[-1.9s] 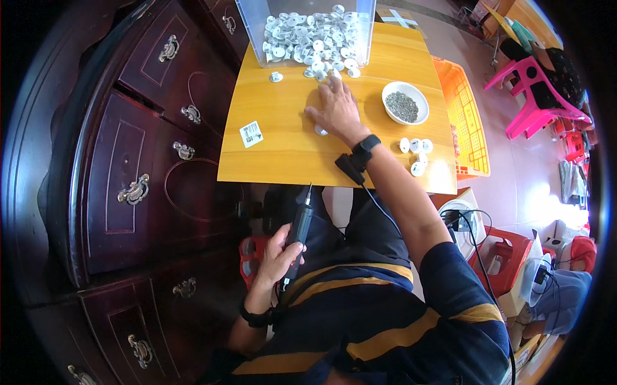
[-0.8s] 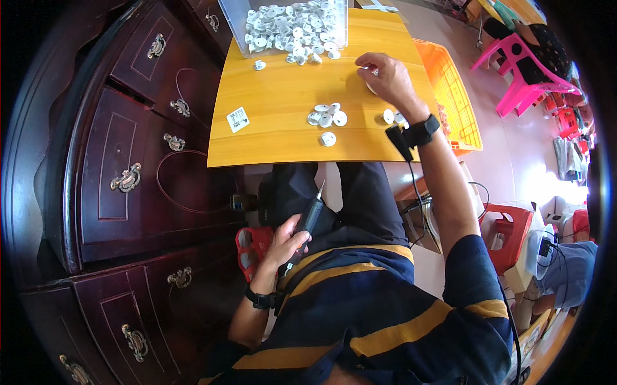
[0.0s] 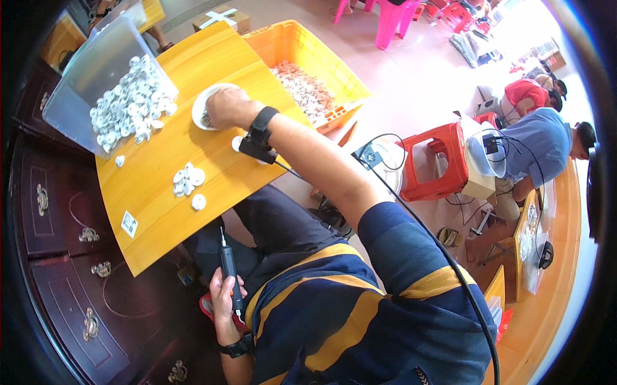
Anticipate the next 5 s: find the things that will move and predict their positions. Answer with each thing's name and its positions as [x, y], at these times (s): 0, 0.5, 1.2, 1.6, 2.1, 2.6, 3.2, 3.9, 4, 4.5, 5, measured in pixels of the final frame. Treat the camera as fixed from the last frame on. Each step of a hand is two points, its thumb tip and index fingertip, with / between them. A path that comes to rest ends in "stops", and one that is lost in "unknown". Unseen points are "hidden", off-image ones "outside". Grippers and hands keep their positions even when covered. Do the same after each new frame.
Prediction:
black electric screwdriver: [229, 269] [225, 273] [232, 266] [233, 267] [223, 267] [221, 263] [218, 259] [217, 264] [216, 264] [201, 263] [206, 263]
white round plastic part: [199, 202] [199, 202] [199, 202] [199, 202] [199, 202] [199, 202] [199, 202] [199, 202] [199, 202] [201, 202] [208, 191]
left hand: [231, 276]/[233, 272] [223, 273]/[226, 264] [233, 272]/[236, 269] [238, 273]/[237, 267] [233, 276]/[225, 256] [230, 274]/[223, 253] [228, 270]/[220, 251] [223, 271]/[224, 253] [221, 270]/[223, 254] [207, 269]/[204, 254] [214, 269]/[208, 252]
right hand: [214, 116]/[220, 112] [206, 119]/[209, 113] [215, 108]/[215, 105] [210, 110]/[211, 104] [206, 194]/[210, 192] [205, 200]/[207, 199] [202, 195]/[205, 194] [201, 198]/[203, 196] [200, 200]/[200, 196] [204, 208]/[196, 194] [209, 193]/[201, 186]

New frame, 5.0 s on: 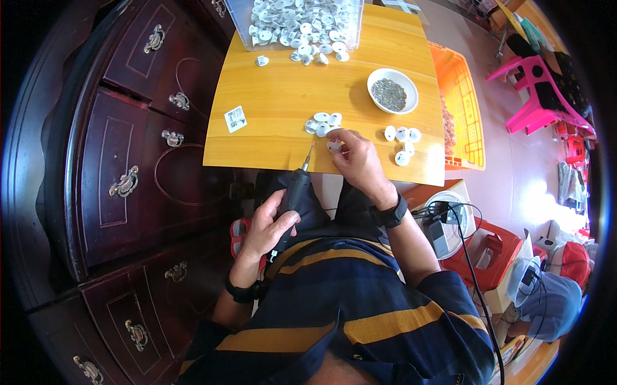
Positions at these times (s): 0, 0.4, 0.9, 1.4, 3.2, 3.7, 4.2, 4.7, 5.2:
black electric screwdriver: [291, 202] [307, 199] [311, 198] [311, 197] [312, 195] [312, 195] [316, 194] [313, 199] [298, 207]
white round plastic part: [335, 146] [353, 145] [351, 147] [351, 148] [352, 149] [351, 149] [353, 147] [364, 146] hidden
left hand: [297, 213]/[297, 194] [315, 212]/[315, 195] [319, 210]/[318, 193] [319, 209]/[318, 193] [316, 210]/[321, 190] [314, 209]/[319, 187] [320, 209]/[325, 187] [317, 215]/[319, 194] [304, 223]/[303, 201]
right hand: [334, 150]/[332, 138] [349, 146]/[346, 138] [348, 150]/[346, 142] [349, 153]/[347, 142] [347, 155]/[346, 143] [346, 154]/[345, 142] [346, 151]/[346, 140] [360, 148]/[358, 143] [388, 160]/[404, 127]

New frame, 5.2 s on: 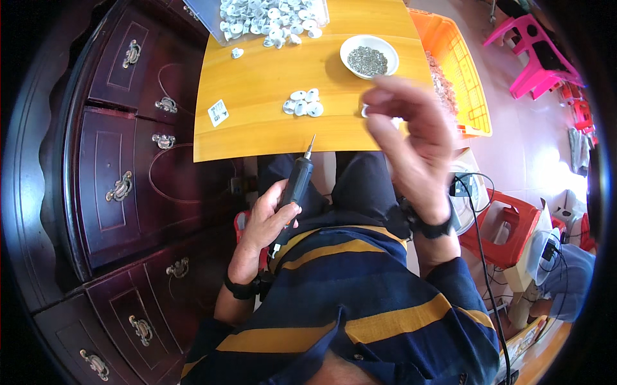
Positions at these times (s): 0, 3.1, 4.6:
black electric screwdriver: [294, 190] [422, 49] [422, 49]
right hand: [367, 123]/[378, 82] [530, 184]/[541, 125] unknown

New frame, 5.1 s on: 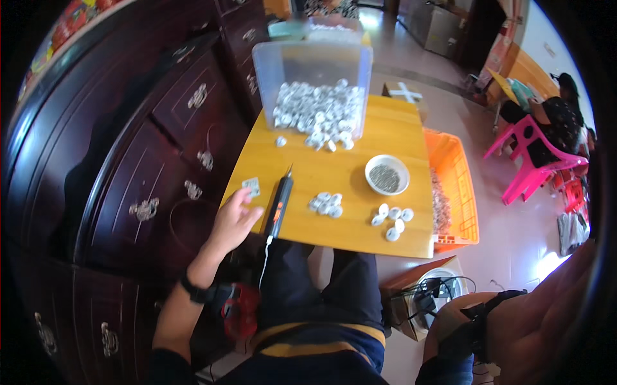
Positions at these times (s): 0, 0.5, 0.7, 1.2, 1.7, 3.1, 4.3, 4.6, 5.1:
black electric screwdriver: [280, 205] [279, 199] [273, 221] [292, 303] [290, 297] [292, 277] [287, 258] [282, 251] [285, 255]
left hand: [260, 211]/[250, 190] [281, 211]/[268, 196] [274, 235]/[275, 225] [297, 308]/[298, 297] [296, 303]/[295, 299] [289, 284]/[298, 266] [287, 264]/[296, 249] [279, 258]/[288, 242] [284, 263]/[291, 247]
right hand: [419, 35]/outside [526, 160]/[512, 129] [400, 155]/[401, 152] [380, 175]/[380, 174] [382, 171]/[382, 170] [331, 225]/[330, 221] [320, 214]/[317, 203] [339, 207]/[342, 200] [335, 210]/[339, 203]

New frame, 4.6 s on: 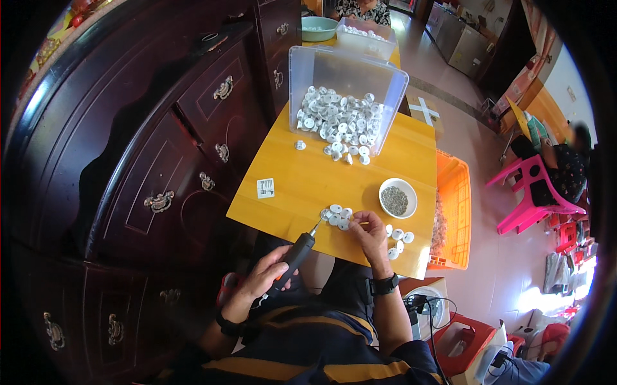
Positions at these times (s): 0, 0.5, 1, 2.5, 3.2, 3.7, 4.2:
black electric screwdriver: [290, 260] [292, 263] [304, 264] stops
left hand: [287, 266]/[296, 250] [289, 270]/[298, 255] [305, 272]/[309, 255] [309, 269]/[313, 255] stops

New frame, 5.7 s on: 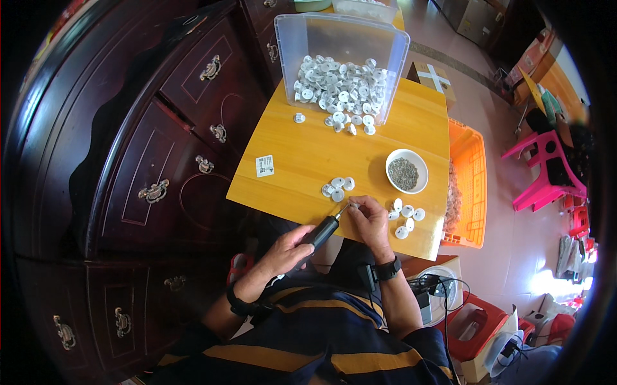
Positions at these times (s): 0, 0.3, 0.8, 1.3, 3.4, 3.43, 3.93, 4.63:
black electric screwdriver: [311, 241] [312, 240] [311, 237] [312, 235] [302, 251] [302, 251] [310, 247] [307, 248]
left hand: [312, 248]/[319, 232] [310, 247]/[316, 229] [310, 245]/[315, 226] [312, 242]/[316, 224] [303, 257]/[312, 239] stops
right hand: [351, 209]/[352, 202] [351, 209]/[351, 201] [350, 209]/[351, 200] [349, 206]/[350, 199] [405, 163]/[406, 163] [405, 162]/[406, 163] [351, 196]/[351, 195] [349, 201]/[350, 197]

